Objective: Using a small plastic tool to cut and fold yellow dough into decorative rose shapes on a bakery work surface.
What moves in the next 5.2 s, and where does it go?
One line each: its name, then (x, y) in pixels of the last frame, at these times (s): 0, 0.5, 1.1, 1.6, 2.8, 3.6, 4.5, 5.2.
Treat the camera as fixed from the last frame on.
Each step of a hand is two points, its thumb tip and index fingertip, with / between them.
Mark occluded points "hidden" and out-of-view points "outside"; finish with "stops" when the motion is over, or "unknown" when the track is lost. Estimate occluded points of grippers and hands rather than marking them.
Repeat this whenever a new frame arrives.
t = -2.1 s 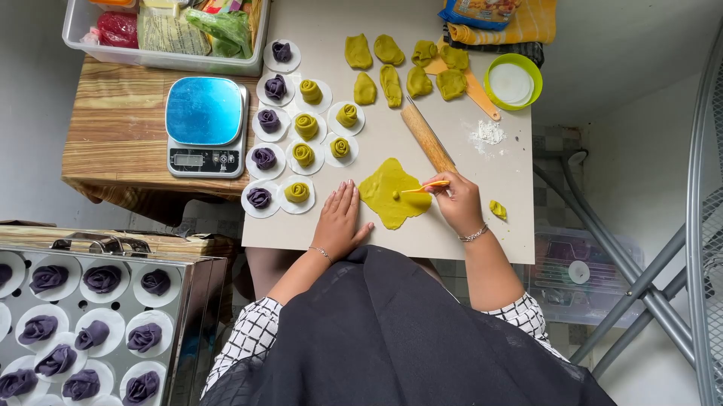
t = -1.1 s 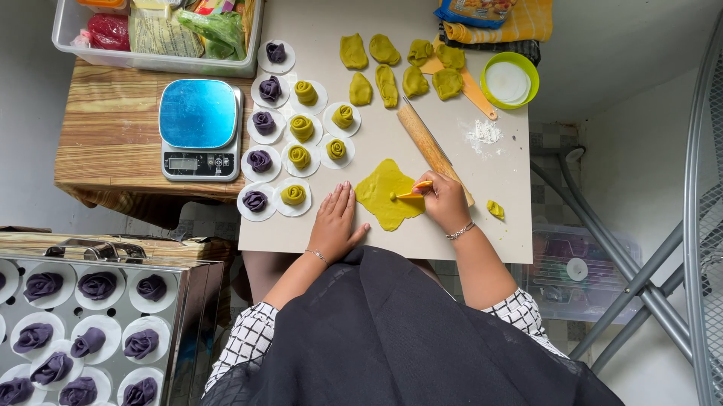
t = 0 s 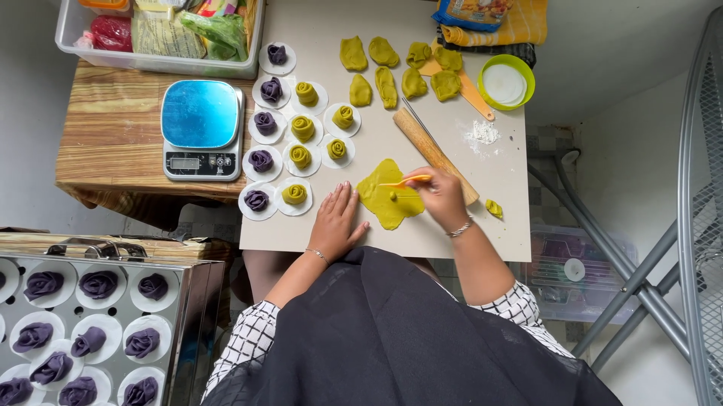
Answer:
small orange plastic scraper: (406, 182) (384, 190) (375, 193) (350, 192) (405, 172) (400, 165) (427, 162) (413, 209)
left hand: (367, 223)/(356, 192) (363, 220)/(352, 192) (350, 215)/(339, 189) (355, 218)/(340, 185) (362, 221)/(356, 194) stops
right hand: (404, 181)/(404, 180) (387, 188)/(385, 185) (375, 189)/(375, 193) (349, 192)/(346, 195) (412, 166)/(412, 161) (401, 161)/(398, 157) (433, 158)/(427, 151) (420, 207)/(416, 202)

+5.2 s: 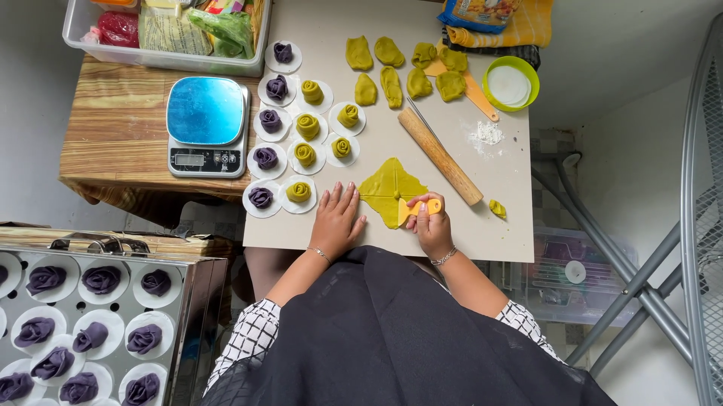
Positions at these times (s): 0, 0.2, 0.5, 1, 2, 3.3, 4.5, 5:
small orange plastic scraper: (418, 209) (418, 209) (417, 210) (416, 206) (452, 207) (453, 207) (447, 220) (445, 219)
right hand: (425, 206)/(421, 202) (424, 206)/(420, 202) (424, 206)/(420, 201) (417, 204)/(417, 199) (448, 224)/(443, 213) (452, 224)/(462, 216) (459, 232)/(461, 227) (459, 232)/(462, 226)

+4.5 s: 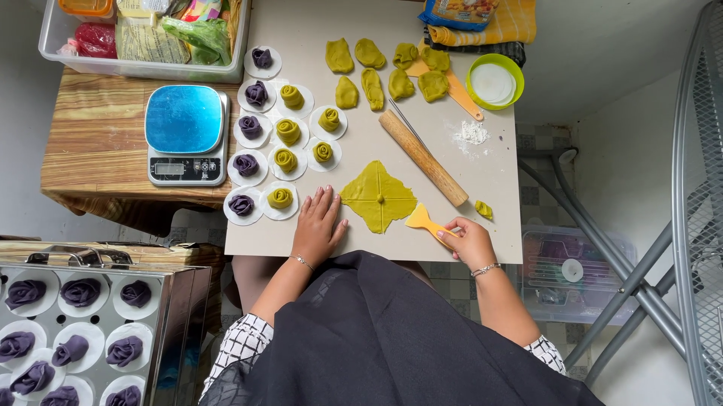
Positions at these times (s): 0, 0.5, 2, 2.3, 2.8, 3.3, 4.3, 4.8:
small orange plastic scraper: (429, 223) (426, 222) (411, 225) (413, 224) (436, 223) (457, 227) stops
left hand: (346, 221)/(340, 196) (345, 221)/(340, 196) (352, 224)/(350, 206) (396, 230)/(384, 212) (390, 216)/(389, 214) (381, 213)/(380, 215) (367, 199)/(368, 193) (365, 195)/(364, 188)
right hand: (441, 236)/(444, 230) (441, 235)/(444, 229) (421, 229)/(423, 225) (426, 229)/(428, 226) (449, 231)/(453, 227) (403, 217)/(404, 199) (390, 189)/(389, 187) (393, 192)/(391, 187)

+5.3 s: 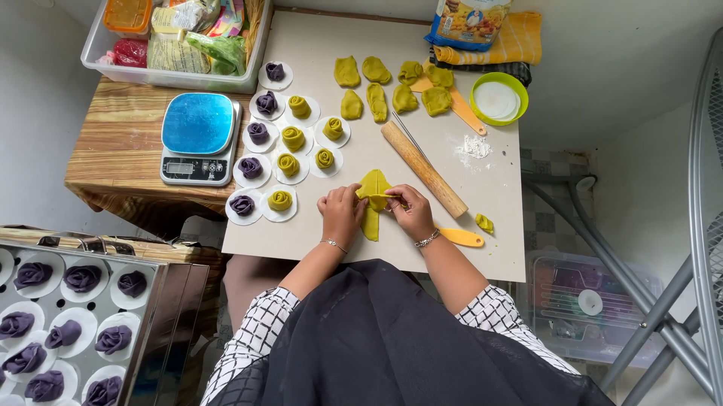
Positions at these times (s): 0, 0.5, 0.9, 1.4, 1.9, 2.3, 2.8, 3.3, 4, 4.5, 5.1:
left hand: (364, 201)/(359, 188) (363, 200)/(366, 198) (369, 199)/(373, 193) (376, 212)/(380, 188) (375, 211)/(378, 181) (373, 209)/(376, 182) (373, 209)/(376, 183) (373, 208)/(375, 184) (374, 207)/(371, 181) (373, 202)/(370, 199) (367, 204)/(374, 194)
right hand: (389, 196)/(388, 195) (390, 200)/(384, 195) (389, 198)/(382, 194) (390, 195)/(383, 192) (391, 194)/(387, 184) (389, 195)/(386, 188) (388, 197)/(392, 196) (388, 201)/(381, 196) (376, 209)/(374, 191) stops

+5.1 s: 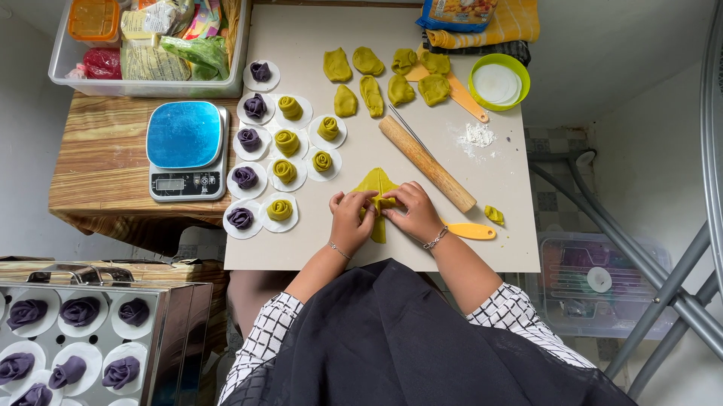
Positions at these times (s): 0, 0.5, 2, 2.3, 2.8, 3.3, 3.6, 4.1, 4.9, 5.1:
right hand: (383, 211)/(383, 198) (380, 207)/(382, 197) (382, 204)/(387, 195) (384, 202)/(387, 195) (386, 197)/(386, 197) (382, 206)/(390, 195) (388, 203)/(389, 199) (437, 186)/(431, 183) (476, 250)/(482, 236) (471, 239)/(472, 233)

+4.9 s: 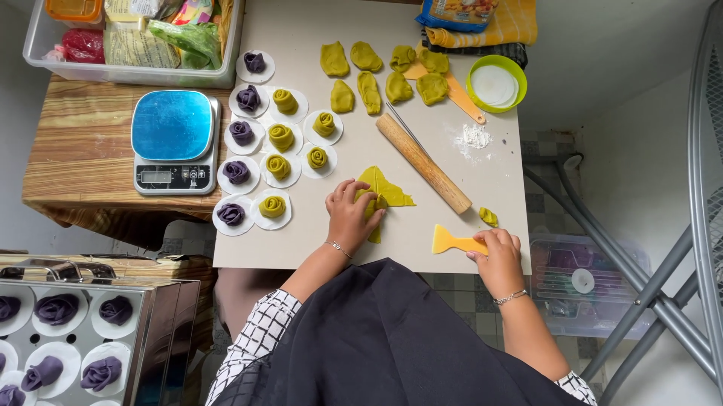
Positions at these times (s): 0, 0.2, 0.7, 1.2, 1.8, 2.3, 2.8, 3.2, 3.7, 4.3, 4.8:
small orange plastic scraper: (458, 242) (453, 231) (440, 219) (424, 208) (407, 191) (399, 177) (400, 172) (401, 168) (421, 165) (406, 169) (417, 166)
wooden rolling pin: (423, 162) (423, 162) (423, 162) (423, 162) (427, 157) (434, 149) stops
thin metal stick: (404, 125) (404, 125) (404, 125) (404, 125) (404, 125) (436, 128) stops
left hand: (380, 210)/(375, 198) (380, 212)/(374, 199) (381, 211)/(377, 194) (359, 188)/(363, 180) (369, 181)/(367, 173) (368, 180)/(366, 170) (374, 182)/(371, 173) (379, 186)/(374, 184) (383, 184)/(384, 181) stops
right hand: (470, 252)/(476, 238) (466, 241)/(467, 235) (448, 233)/(451, 222) (433, 220)/(434, 211) (420, 199)/(417, 192) (411, 180)/(408, 172) (411, 175)/(410, 170) (417, 170)/(416, 166) (436, 160)/(435, 159) (409, 158)/(408, 157) (422, 151)/(420, 151)

